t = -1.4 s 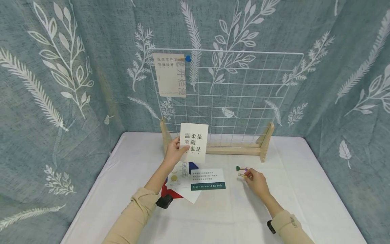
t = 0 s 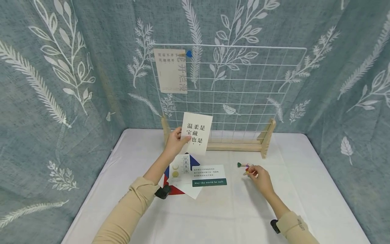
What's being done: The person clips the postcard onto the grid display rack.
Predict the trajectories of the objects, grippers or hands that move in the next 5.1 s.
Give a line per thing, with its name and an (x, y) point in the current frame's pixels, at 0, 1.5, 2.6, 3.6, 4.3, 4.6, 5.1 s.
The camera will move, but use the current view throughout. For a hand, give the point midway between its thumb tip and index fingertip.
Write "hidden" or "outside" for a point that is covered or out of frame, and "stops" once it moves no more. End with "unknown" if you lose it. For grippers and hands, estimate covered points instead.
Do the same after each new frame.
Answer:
cream postcard with large black Chinese characters: (196, 132) (204, 119) (210, 99) (214, 82) (219, 76) (217, 76) (214, 75)
wooden clip with yellow decoration: (247, 172) (245, 164) (244, 142) (246, 114) (245, 98) (244, 82) (241, 63)
left hand: (183, 133) (190, 120) (194, 103) (199, 87) (203, 81) (201, 80) (197, 80)
right hand: (239, 171) (236, 161) (233, 142) (235, 114) (236, 97) (237, 84) (235, 65)

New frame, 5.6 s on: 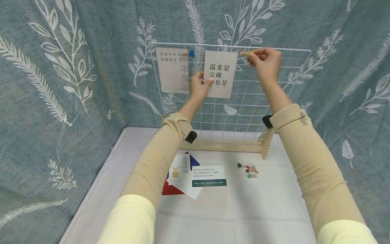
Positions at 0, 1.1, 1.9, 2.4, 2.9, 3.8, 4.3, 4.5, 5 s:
left hand: (203, 79) (203, 78) (200, 77) (198, 78) (197, 76) (198, 78) (193, 79) (192, 82) (193, 90)
right hand: (240, 56) (233, 58) (234, 59) (236, 61) (237, 61) (240, 63) (242, 68) (242, 72) (238, 80)

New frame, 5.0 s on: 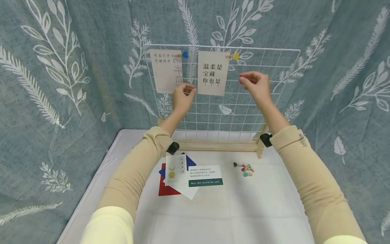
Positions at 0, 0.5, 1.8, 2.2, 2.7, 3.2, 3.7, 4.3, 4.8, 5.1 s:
left hand: (188, 90) (189, 98) (172, 123) (169, 135) (167, 148) (173, 156) (186, 169) (185, 175) stops
right hand: (230, 79) (228, 89) (230, 118) (234, 125) (238, 138) (241, 148) (239, 155) (239, 160) (245, 166) (246, 169)

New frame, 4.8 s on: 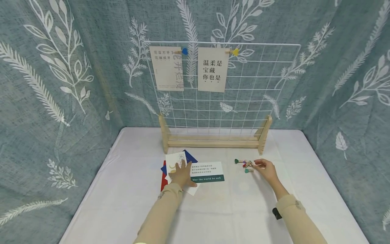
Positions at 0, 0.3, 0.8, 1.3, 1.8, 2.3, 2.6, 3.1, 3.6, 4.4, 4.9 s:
white postcard with dark green stripe: (207, 171) (207, 171) (207, 171) (207, 171) (207, 171) (209, 173) (209, 174) (207, 168) (204, 163) (200, 149) (201, 144)
left hand: (186, 172) (186, 171) (186, 171) (187, 171) (188, 172) (188, 172) (187, 169) (187, 169) (184, 165) (180, 152) (180, 148)
right hand: (245, 163) (247, 166) (243, 172) (244, 172) (244, 172) (244, 172) (244, 172) (244, 168) (244, 161) (232, 156) (229, 160)

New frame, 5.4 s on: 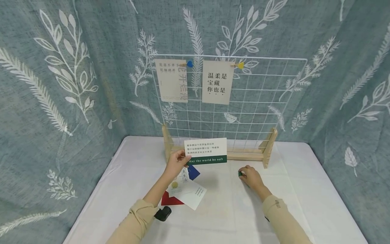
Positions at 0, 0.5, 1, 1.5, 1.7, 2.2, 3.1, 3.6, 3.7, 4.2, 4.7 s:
white postcard with dark green stripe: (206, 151) (210, 151) (211, 150) (211, 147) (211, 147) (215, 145) (226, 132) (234, 126) (236, 125) (244, 120) (248, 116)
wooden clip with dark green heart: (241, 174) (241, 175) (241, 174) (239, 172) (239, 171) (241, 166) (242, 161) (246, 159) (246, 158) (247, 156) (246, 154)
left hand: (184, 154) (188, 154) (190, 153) (190, 152) (190, 151) (193, 149) (203, 138) (210, 132) (211, 131) (216, 126) (221, 121)
right hand: (230, 173) (231, 173) (232, 174) (231, 169) (231, 170) (231, 165) (231, 160) (234, 158) (235, 158) (236, 156) (234, 153)

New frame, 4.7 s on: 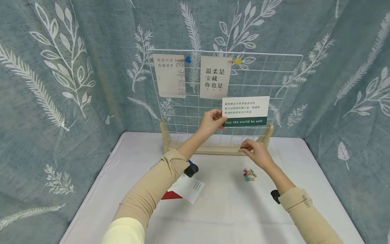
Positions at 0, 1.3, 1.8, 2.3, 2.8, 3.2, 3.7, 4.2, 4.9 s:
white postcard with dark green stripe: (245, 112) (260, 92) (264, 90) (265, 89) (263, 88) stops
wooden clip with dark green heart: (243, 148) (253, 121) (275, 92) (287, 74) (288, 68) (291, 67) (290, 68) (289, 70) (287, 71)
left hand: (218, 117) (231, 98) (234, 96) (235, 94) (234, 94) (235, 91) stops
right hand: (232, 148) (244, 124) (264, 95) (278, 75) (281, 66) (284, 66) (281, 66) (280, 67) (278, 67)

